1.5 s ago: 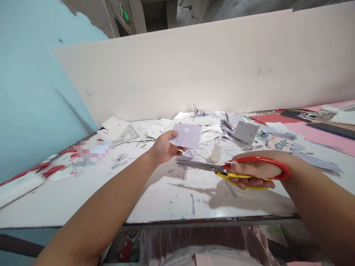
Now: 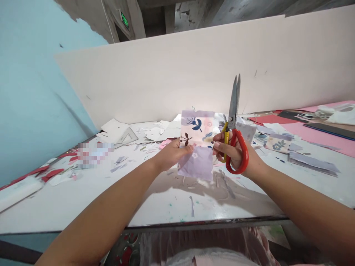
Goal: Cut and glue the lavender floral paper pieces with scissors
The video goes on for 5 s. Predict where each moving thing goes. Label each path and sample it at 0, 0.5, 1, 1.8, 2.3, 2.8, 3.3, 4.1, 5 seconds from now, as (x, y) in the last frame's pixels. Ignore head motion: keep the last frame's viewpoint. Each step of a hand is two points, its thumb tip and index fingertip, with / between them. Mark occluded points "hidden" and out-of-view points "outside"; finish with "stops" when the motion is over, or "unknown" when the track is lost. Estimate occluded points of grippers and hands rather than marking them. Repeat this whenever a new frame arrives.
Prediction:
red and yellow scissors: (232, 128) (229, 131) (217, 144) (215, 146) (215, 146) (214, 146) (214, 146) (226, 136) (225, 135)
lavender floral paper piece: (197, 145) (194, 150) (192, 144) (196, 147) (197, 149) (196, 149) (197, 149) (200, 160) (199, 162)
left hand: (195, 147)/(199, 146) (194, 143)/(192, 152) (189, 137)/(190, 139) (193, 138)/(197, 139) (194, 140)/(198, 140) (194, 141)/(197, 141) (195, 141)/(199, 140) (201, 152)/(199, 158) (137, 135)/(135, 130)
right hand: (213, 143)/(216, 143) (217, 141)/(219, 142) (217, 144)/(212, 158) (210, 148)/(217, 163) (210, 147)/(215, 163) (207, 149)/(211, 164) (207, 148)/(215, 167) (213, 139)/(216, 153) (209, 144)/(225, 151)

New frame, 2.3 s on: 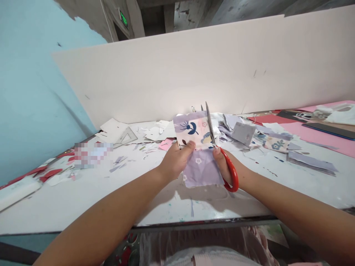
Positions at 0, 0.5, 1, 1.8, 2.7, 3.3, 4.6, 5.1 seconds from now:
red and yellow scissors: (215, 146) (214, 146) (214, 146) (226, 136) (225, 135) (230, 133) (206, 142) (204, 148)
lavender floral paper piece: (197, 149) (196, 149) (197, 149) (200, 160) (199, 162) (189, 146) (169, 134) (163, 130)
left hand: (194, 140)/(198, 139) (194, 141)/(197, 141) (195, 141)/(198, 140) (201, 152)/(199, 158) (136, 134)/(135, 130) (211, 167)/(214, 157) (178, 138)/(183, 154) (176, 131)/(182, 151)
right hand: (210, 147)/(215, 163) (207, 149)/(211, 164) (207, 148)/(214, 167) (213, 139)/(215, 153) (209, 144)/(225, 151) (208, 139)/(213, 151) (204, 146)/(200, 157) (208, 151)/(203, 166)

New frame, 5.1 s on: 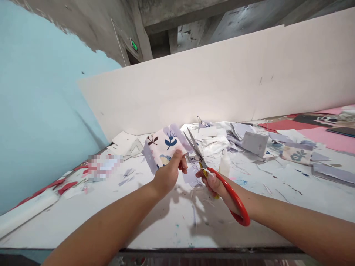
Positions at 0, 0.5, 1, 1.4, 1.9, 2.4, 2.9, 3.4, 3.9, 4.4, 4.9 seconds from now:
red and yellow scissors: (205, 168) (202, 171) (200, 170) (200, 172) stops
lavender floral paper piece: (165, 149) (164, 150) (162, 151) (163, 151) (164, 152) (164, 153) (163, 152) (157, 150) (159, 150) stops
left hand: (177, 149)/(185, 169) (176, 151)/(184, 172) (176, 152)/(183, 174) (176, 153)/(184, 175) (177, 154)/(184, 176) (176, 154)/(184, 177) (176, 153)/(184, 175) (169, 150)/(181, 171) (174, 152)/(184, 173) stops
right hand: (208, 173)/(206, 186) (203, 173)/(208, 189) (199, 173)/(206, 190) (197, 174)/(205, 189) (195, 175)/(204, 190) (200, 176)/(198, 188) (199, 176)/(203, 190) (198, 177)/(198, 190) (197, 177)/(198, 190) (197, 177)/(197, 189) (195, 179)/(201, 191)

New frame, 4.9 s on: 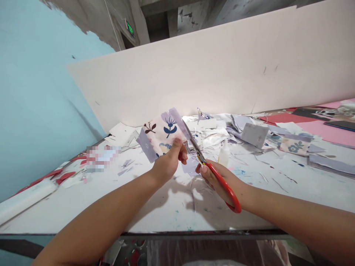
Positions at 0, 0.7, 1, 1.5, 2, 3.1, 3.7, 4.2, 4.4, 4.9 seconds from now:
red and yellow scissors: (204, 160) (204, 160) (204, 161) (204, 161) (204, 161) (207, 160) (206, 159) (206, 157) (208, 157) (210, 155)
lavender floral paper piece: (162, 135) (162, 136) (160, 135) (161, 135) (161, 136) (169, 139) (170, 140) (175, 144) (176, 145) (183, 154)
left hand: (175, 139)/(184, 158) (176, 138)/(185, 160) (173, 137)/(183, 159) (174, 138)/(185, 160) (174, 138)/(184, 161) (183, 143)/(190, 165) (185, 146)/(191, 169) (189, 149)/(193, 174) (191, 152)/(194, 177) (197, 158)/(199, 183)
right hand: (200, 164)/(205, 178) (200, 165)/(204, 176) (199, 165)/(205, 177) (199, 165)/(208, 179) (199, 167)/(209, 180) (206, 166)/(209, 180) (205, 163)/(210, 179) (204, 160)/(209, 176) (206, 160)/(208, 179) (205, 158)/(208, 177)

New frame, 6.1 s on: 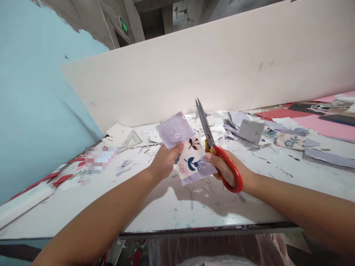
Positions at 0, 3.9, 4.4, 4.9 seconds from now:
red and yellow scissors: (213, 146) (209, 153) hidden hidden
lavender floral paper piece: (186, 148) (190, 153) (191, 155) (193, 158)
left hand: (184, 142)/(189, 141) (187, 148)/(191, 148) (188, 149)/(193, 151) (190, 152)/(197, 154)
right hand: (204, 152)/(212, 163) (201, 155)/(205, 172) unknown

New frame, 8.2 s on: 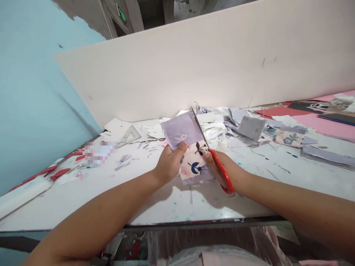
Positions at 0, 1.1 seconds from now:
left hand: (186, 141)/(190, 142) (173, 140)/(180, 141)

